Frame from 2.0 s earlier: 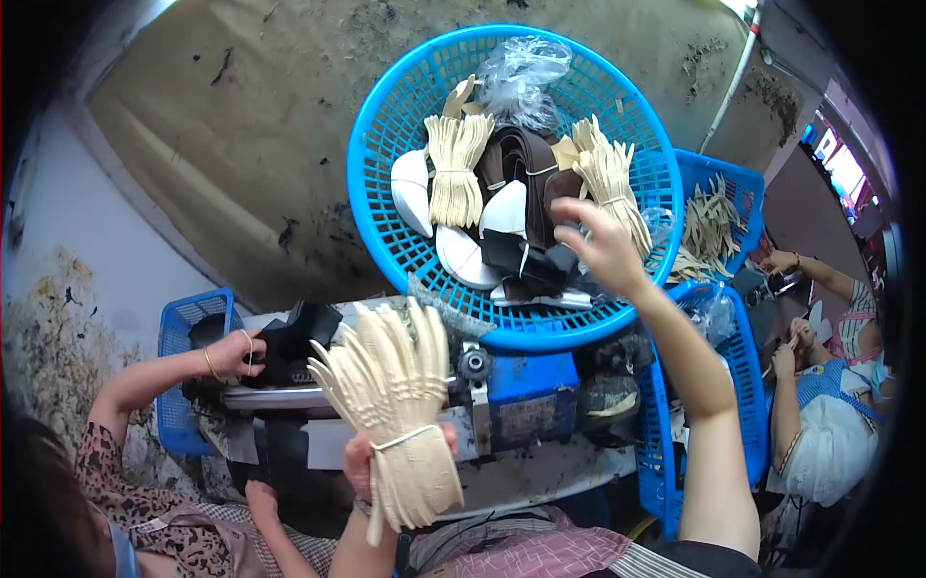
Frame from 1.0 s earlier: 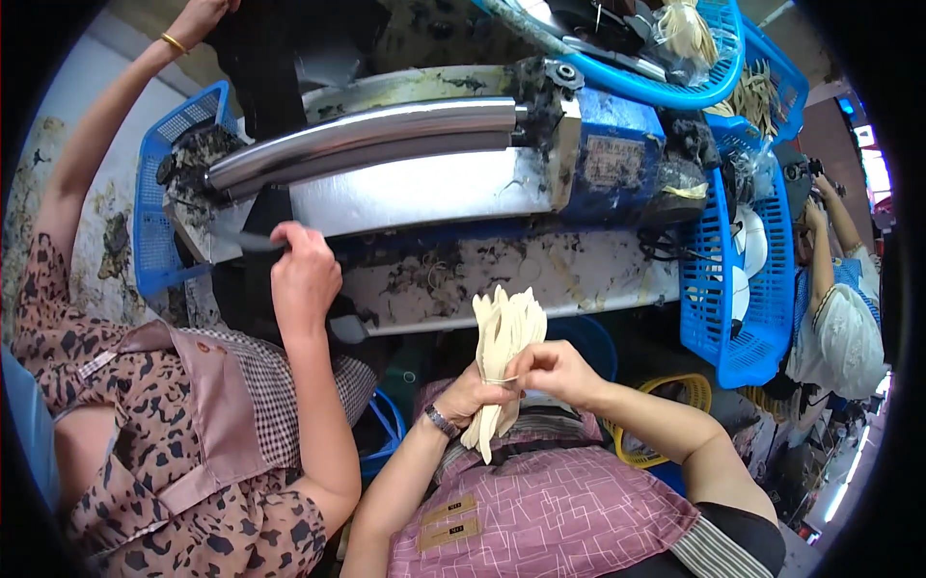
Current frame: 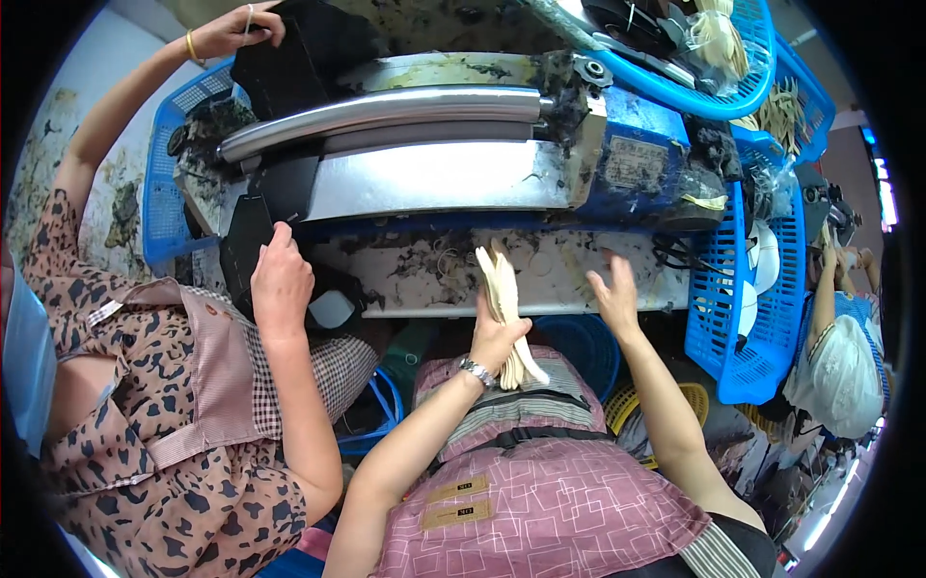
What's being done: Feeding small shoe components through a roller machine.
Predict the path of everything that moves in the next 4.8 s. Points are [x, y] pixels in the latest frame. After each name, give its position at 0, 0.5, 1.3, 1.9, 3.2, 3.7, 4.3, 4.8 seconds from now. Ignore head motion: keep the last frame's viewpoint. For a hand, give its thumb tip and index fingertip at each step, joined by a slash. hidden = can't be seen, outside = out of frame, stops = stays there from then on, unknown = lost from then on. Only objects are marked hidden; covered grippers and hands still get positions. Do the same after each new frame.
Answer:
bundle of cream strips: [505, 311] [514, 277] [466, 289] hidden hidden [596, 497] [596, 508] [556, 455]
left hand: [524, 324]/[497, 294] [516, 309]/[492, 283] [491, 283]/[484, 257] [481, 253]/[476, 227] [675, 461]/[689, 431] [639, 478]/[649, 447] [616, 498]/[620, 467] [572, 471]/[593, 425]
right hand: [591, 269]/[600, 251] [569, 215]/[543, 228] [520, 272]/[514, 268] [577, 467]/[578, 465] [787, 484]/[799, 477] [789, 455]/[796, 449] [596, 540]/[584, 498] [567, 450]/[589, 401]

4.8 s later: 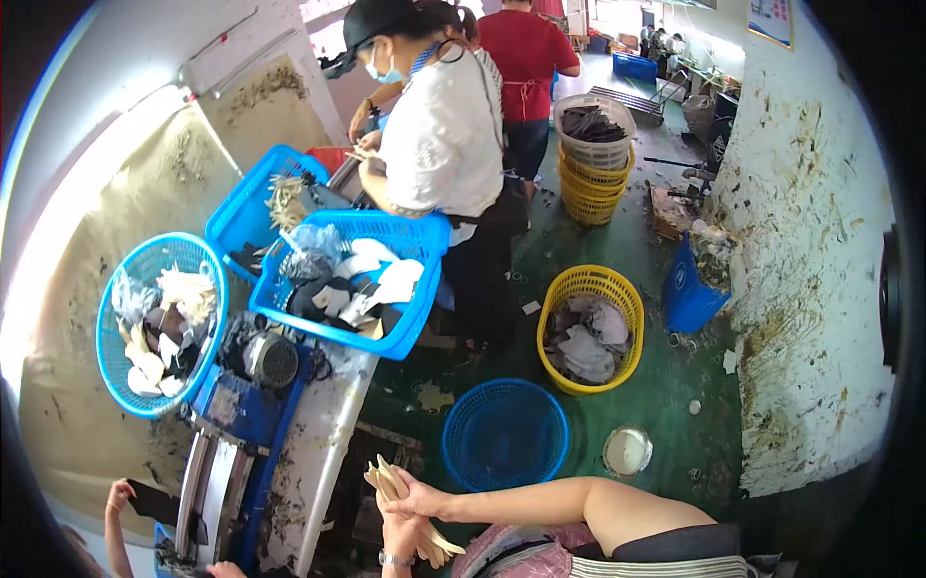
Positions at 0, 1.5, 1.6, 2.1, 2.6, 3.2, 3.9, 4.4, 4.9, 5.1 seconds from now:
bundle of cream strips: [405, 513] [300, 486] [302, 484] [296, 483] [499, 476] [584, 381] [508, 517] [348, 493] [336, 467] [331, 463]
left hand: [428, 503]/[385, 477] [294, 474]/[280, 473] [296, 477]/[283, 476] [316, 482]/[304, 484] [513, 473]/[506, 477] [607, 388]/[593, 376] [524, 516]/[504, 512] [361, 490]/[330, 481] [339, 462]/[322, 481] [331, 471]/[325, 484]
right hand: [382, 507]/[382, 470] [287, 493]/[305, 484] [290, 488]/[307, 485] [400, 526]/[396, 515] [858, 412]/[869, 407] [819, 478]/[831, 469] [660, 486]/[655, 475] [391, 488]/[391, 488] [332, 458]/[333, 447] [313, 442]/[310, 422]

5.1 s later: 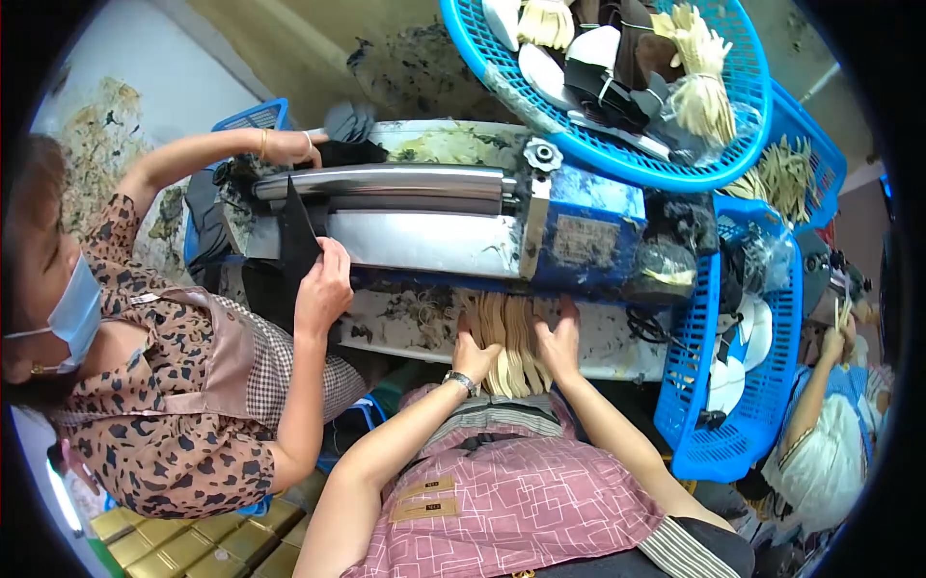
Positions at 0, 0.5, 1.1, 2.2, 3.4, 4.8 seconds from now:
bundle of cream strips: [511, 344] [502, 343] [499, 338] [494, 341] [496, 328] [496, 328]
handful of cream strips: hidden hidden hidden [454, 335] [440, 342] [429, 275]
left hand: [499, 341]/[475, 324] [479, 341]/[468, 318] [484, 330]/[476, 321] [449, 332]/[451, 327] [442, 336]/[451, 327] [438, 265]/[444, 256]
right hand: [534, 319]/[557, 298] [518, 287]/[509, 300] [520, 288]/[511, 304] [469, 323]/[475, 317] [451, 324]/[451, 320] [453, 210]/[465, 191]

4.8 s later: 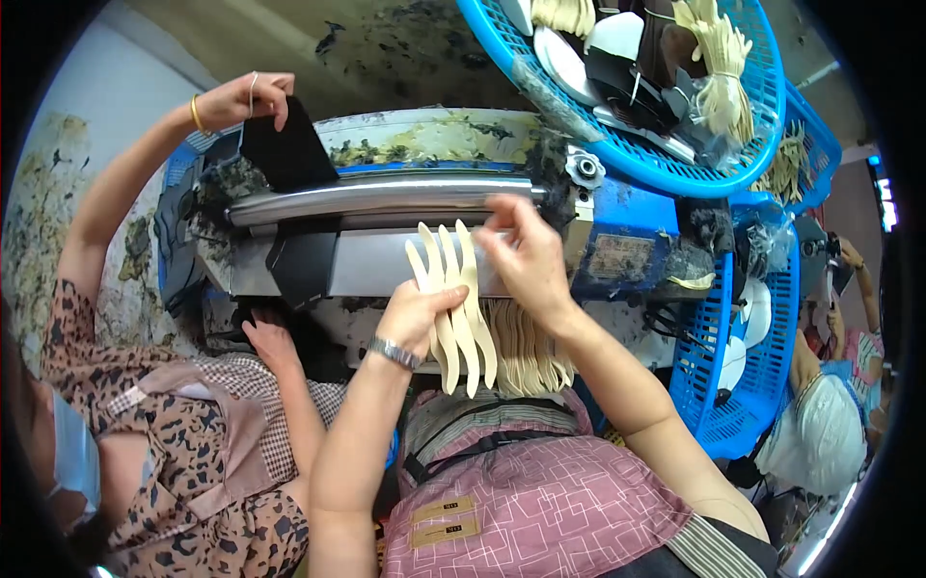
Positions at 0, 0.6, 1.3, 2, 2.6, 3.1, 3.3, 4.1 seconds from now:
handful of cream strips: [453, 303] [439, 258] [439, 193] [455, 277] [443, 234] [466, 121] [581, 105] [606, 87]
left hand: [463, 292]/[466, 279] [440, 241]/[445, 248] [440, 193]/[464, 200] [465, 288]/[476, 283] [460, 308]/[470, 336] [508, 334]/[484, 325] [513, 344]/[487, 336] [504, 350]/[494, 340]
right hand: [481, 234]/[490, 209] [400, 169]/[410, 171] [415, 254]/[430, 255] [430, 186]/[441, 178] [394, 171]/[424, 161] [456, 46]/[471, 47] outside/[611, 1] [516, 358]/[516, 351]

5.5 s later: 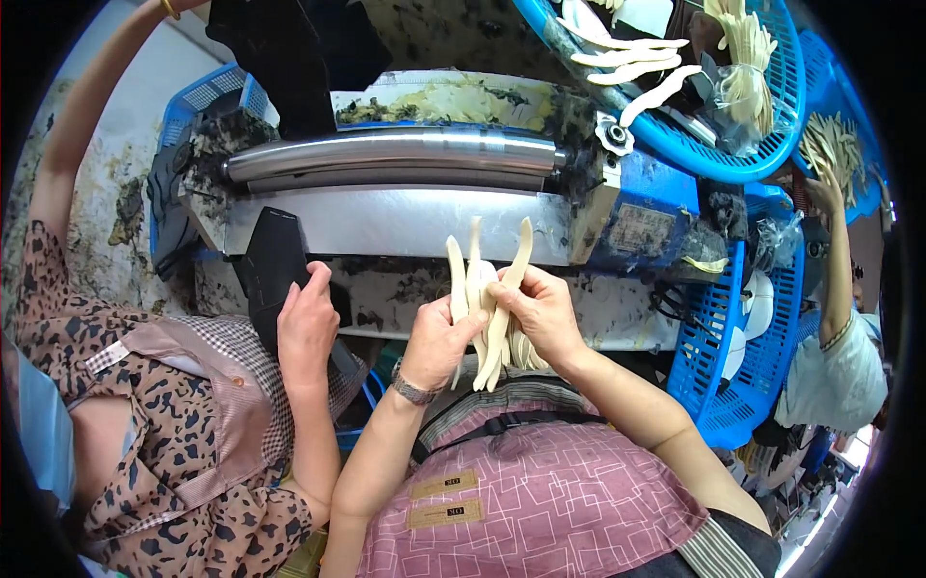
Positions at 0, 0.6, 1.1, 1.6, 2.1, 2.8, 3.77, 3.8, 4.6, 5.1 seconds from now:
handful of cream strips: [486, 296] [468, 271] [459, 214] [467, 137] [467, 258] [466, 191] [633, 59] stops
left hand: [485, 309]/[491, 296] [480, 265]/[482, 254] [451, 214]/[432, 223] [433, 124]/[478, 143] [480, 295]/[492, 285] [445, 270]/[463, 301] [492, 312]/[491, 308] [490, 313]/[489, 308] [488, 308]/[484, 312] [474, 305]/[467, 304]
right hand: [497, 284]/[490, 279] [489, 204]/[503, 179] [428, 121]/[443, 134] [431, 179]/[450, 173] [456, 362]/[461, 328] [420, 106]/[433, 101] [680, 67]/[690, 64] [676, 100]/[684, 96] [514, 305]/[527, 302] [520, 310]/[523, 285]

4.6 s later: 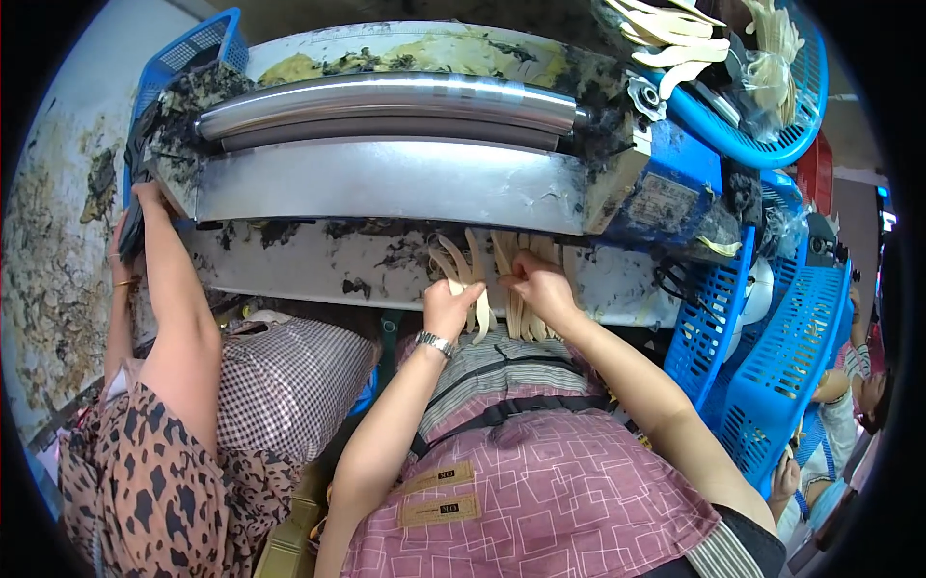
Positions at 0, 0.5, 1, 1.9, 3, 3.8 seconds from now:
handful of cream strips: [466, 275] [455, 280] [490, 245] [457, 161] [469, 158] [467, 131]
left hand: [479, 285]/[474, 287] [464, 290]/[456, 287] [501, 245]/[504, 230] [448, 194]/[411, 225] [450, 174]/[483, 182] [439, 222]/[447, 223]
right hand: [507, 281]/[520, 276] [516, 295]/[519, 266] [518, 230]/[518, 232] [428, 75]/[439, 79] [438, 243]/[441, 225] [410, 75]/[431, 75]

